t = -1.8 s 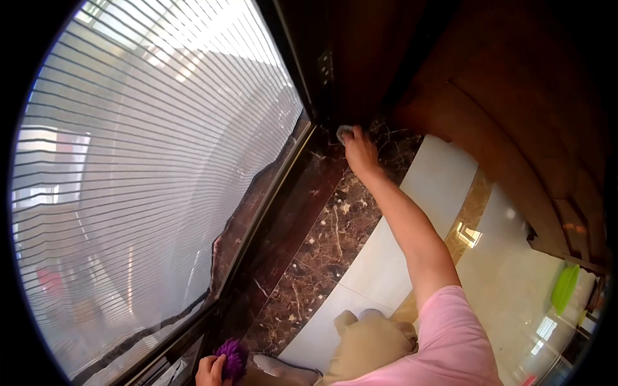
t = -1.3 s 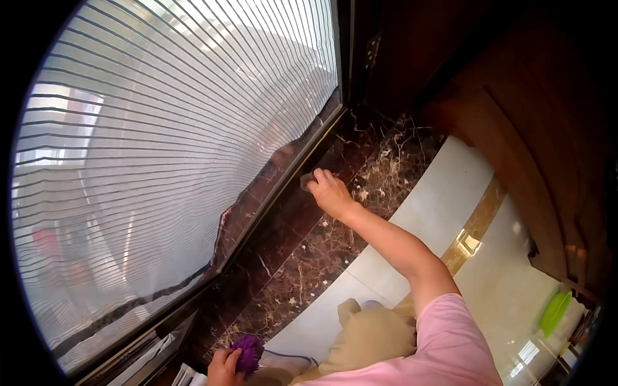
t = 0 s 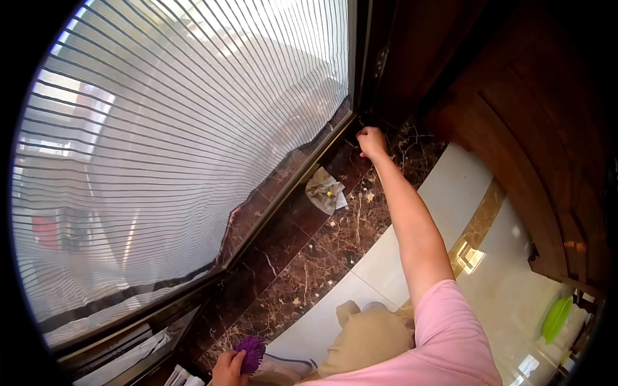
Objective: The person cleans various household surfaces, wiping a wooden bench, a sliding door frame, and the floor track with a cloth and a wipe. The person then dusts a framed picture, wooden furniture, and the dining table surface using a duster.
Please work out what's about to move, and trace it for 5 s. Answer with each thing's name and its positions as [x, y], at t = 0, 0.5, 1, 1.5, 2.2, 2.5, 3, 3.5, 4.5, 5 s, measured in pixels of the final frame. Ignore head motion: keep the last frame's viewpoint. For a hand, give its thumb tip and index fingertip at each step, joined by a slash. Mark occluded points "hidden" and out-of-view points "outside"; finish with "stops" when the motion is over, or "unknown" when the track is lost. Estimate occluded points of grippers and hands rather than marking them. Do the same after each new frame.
dirty white wipe: [325, 191] [325, 191] [325, 191] [378, 130] [361, 131] [331, 165] [336, 157] [359, 137] [375, 123] [327, 169]
purple chenille duster cloth: [250, 354] [249, 353] [251, 350] [252, 352] [254, 353] [258, 352] [259, 355] [262, 353] [271, 358] [274, 362]
left hand: [243, 371]/[243, 350] [243, 372]/[244, 352] [247, 369]/[246, 350] [249, 371]/[246, 352] [250, 374]/[248, 353] [255, 373]/[253, 351] [256, 374]/[255, 353] [259, 372]/[259, 352] [264, 375]/[264, 354] [272, 385]/[268, 362]
right hand: [359, 136]/[356, 136] [365, 145]/[362, 142] [345, 185]/[345, 177] [384, 134]/[381, 127] [364, 137]/[363, 129] [327, 169]/[333, 156] [336, 160]/[338, 159] [355, 139]/[352, 137] [374, 128]/[372, 122] [325, 170]/[328, 173]

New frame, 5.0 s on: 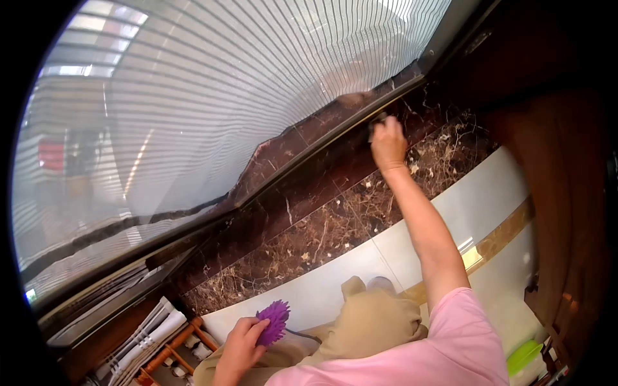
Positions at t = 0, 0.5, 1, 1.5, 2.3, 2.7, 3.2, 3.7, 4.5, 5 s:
dirty white wipe: [377, 125] [332, 160] [293, 183] [320, 166] [347, 180] [268, 213] [256, 219] [243, 228] [216, 248] [224, 241]
purple chenille duster cloth: [272, 322] [240, 351] [239, 355] [239, 356] [235, 357] [229, 365] [222, 376] [223, 378] stops
left hand: [264, 346]/[266, 322] [241, 370]/[235, 353] [240, 374]/[235, 357] [238, 374]/[234, 359] [233, 375]/[231, 360] [229, 379]/[226, 367] outside/[223, 381] stops
right hand: [377, 127]/[379, 131] [335, 162]/[333, 160] [298, 188]/[298, 189] [324, 168]/[326, 166] [353, 184]/[350, 177] [275, 211]/[276, 206] [268, 220]/[262, 213] [254, 229]/[248, 221] [221, 246]/[221, 243] [232, 239]/[231, 237]

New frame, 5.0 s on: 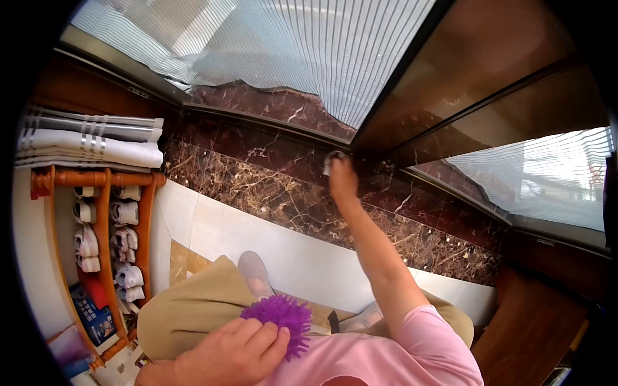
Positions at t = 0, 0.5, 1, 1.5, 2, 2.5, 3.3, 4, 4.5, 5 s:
dirty white wipe: [333, 160] [365, 177] [361, 176] [329, 185] [288, 184] [261, 194] [281, 167] [294, 182] [304, 153] [186, 140]
purple chenille duster cloth: [279, 325] [274, 321] [288, 326] [289, 332] [289, 336] [301, 276] [380, 324] [382, 320] [378, 295] [368, 281]
left hand: [270, 353]/[286, 334] [267, 350]/[282, 332] [280, 357]/[298, 338] [282, 361]/[298, 341] [276, 363]/[290, 345] [279, 295]/[308, 272] [272, 170]/[273, 162] [287, 197]/[291, 189] [298, 166]/[300, 160] [186, 149]/[185, 141]
right hand: [334, 166]/[334, 163] [367, 181]/[368, 174] [359, 186]/[361, 175] [333, 189]/[331, 181] [293, 194]/[294, 185] [302, 279]/[285, 260] [393, 332]/[389, 318] [394, 335]/[383, 314] [392, 310]/[385, 288] [366, 298]/[371, 274]

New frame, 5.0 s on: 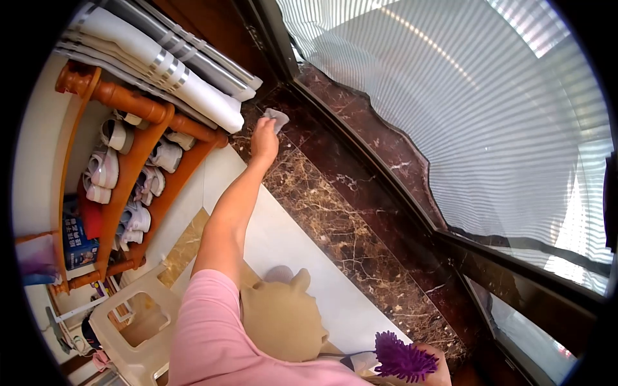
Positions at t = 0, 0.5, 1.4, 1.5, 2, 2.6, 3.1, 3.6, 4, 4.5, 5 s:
dirty white wipe: [275, 119] [281, 94] [300, 169] [291, 179] [223, 214] [298, 231] [284, 237] [350, 274] [356, 325] [373, 291] [438, 356]
purple chenille duster cloth: [404, 358] [402, 345] [395, 337] [394, 340] [389, 360] [385, 379] outside [410, 383] [340, 279] [290, 226] [368, 252]
left hand: [272, 129]/[274, 121] [283, 104]/[287, 96] [301, 185]/[305, 180] [286, 195]/[293, 190] [224, 225]/[224, 218] [294, 239]/[300, 229] [277, 240]/[283, 237] [340, 265]/[357, 254] [333, 277]/[344, 248] [282, 228]/[292, 210] [364, 257]/[375, 235]
right hand: [398, 371]/[406, 353] [412, 354]/[415, 339] [398, 346]/[400, 328] [392, 348]/[394, 332] [395, 365]/[396, 357] outside/[395, 377] outside outside/[416, 377] [348, 322]/[351, 277] [369, 294]/[366, 288] [442, 353]/[444, 348]

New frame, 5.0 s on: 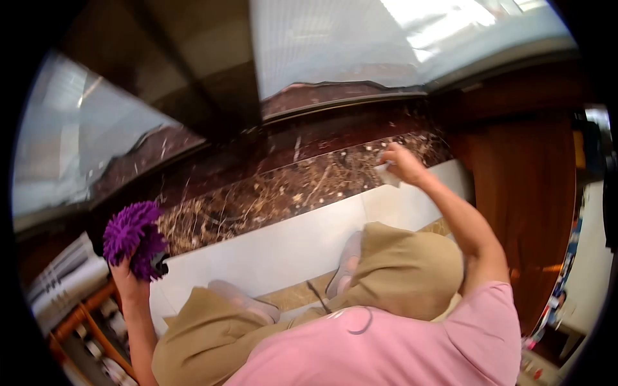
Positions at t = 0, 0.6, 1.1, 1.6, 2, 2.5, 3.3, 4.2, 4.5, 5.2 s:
dirty white wipe: [388, 174] [433, 207] [445, 213] [457, 220] [460, 241] stops
purple chenille duster cloth: [135, 238] [231, 172] [325, 163] [346, 173] [392, 177] [433, 103] [400, 102] [333, 104] [455, 46] [444, 67]
left hand: [130, 245]/[128, 227] [228, 178]/[226, 156] [329, 165]/[319, 142] [351, 172]/[342, 159] [394, 180]/[391, 169] [339, 176]/[327, 151] [255, 220]/[247, 199] [211, 280]/[196, 247] [213, 282]/[199, 246] [237, 248]/[224, 216]
right hand: [388, 168]/[381, 163] [434, 205]/[436, 200] [444, 214]/[447, 208] [453, 222]/[453, 217] [415, 208]/[418, 196] [447, 111]/[448, 106] [407, 93]/[409, 101] [347, 94]/[347, 94] [453, 41]/[467, 43] [446, 61]/[451, 60]

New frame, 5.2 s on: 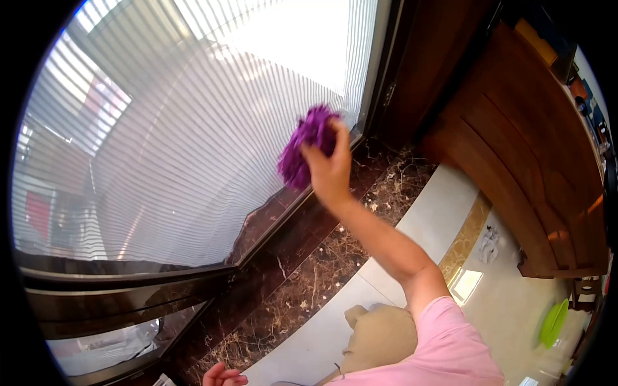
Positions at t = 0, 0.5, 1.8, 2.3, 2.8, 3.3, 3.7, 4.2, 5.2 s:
purple chenille duster cloth: [308, 147] [324, 168] [224, 258] [220, 141] [154, 291] [238, 281] [268, 255] [246, 287] [228, 305]
left hand: [230, 382]/[219, 364] [241, 370]/[233, 355] outside outside outside outside outside outside outside
right hand: [301, 141]/[314, 125] [336, 150]/[340, 152] [232, 258]/[227, 261] [212, 132]/[230, 92] [161, 297]/[148, 288] [236, 281]/[245, 268] [264, 253]/[277, 245] [242, 288]/[240, 280] [231, 297]/[228, 294]

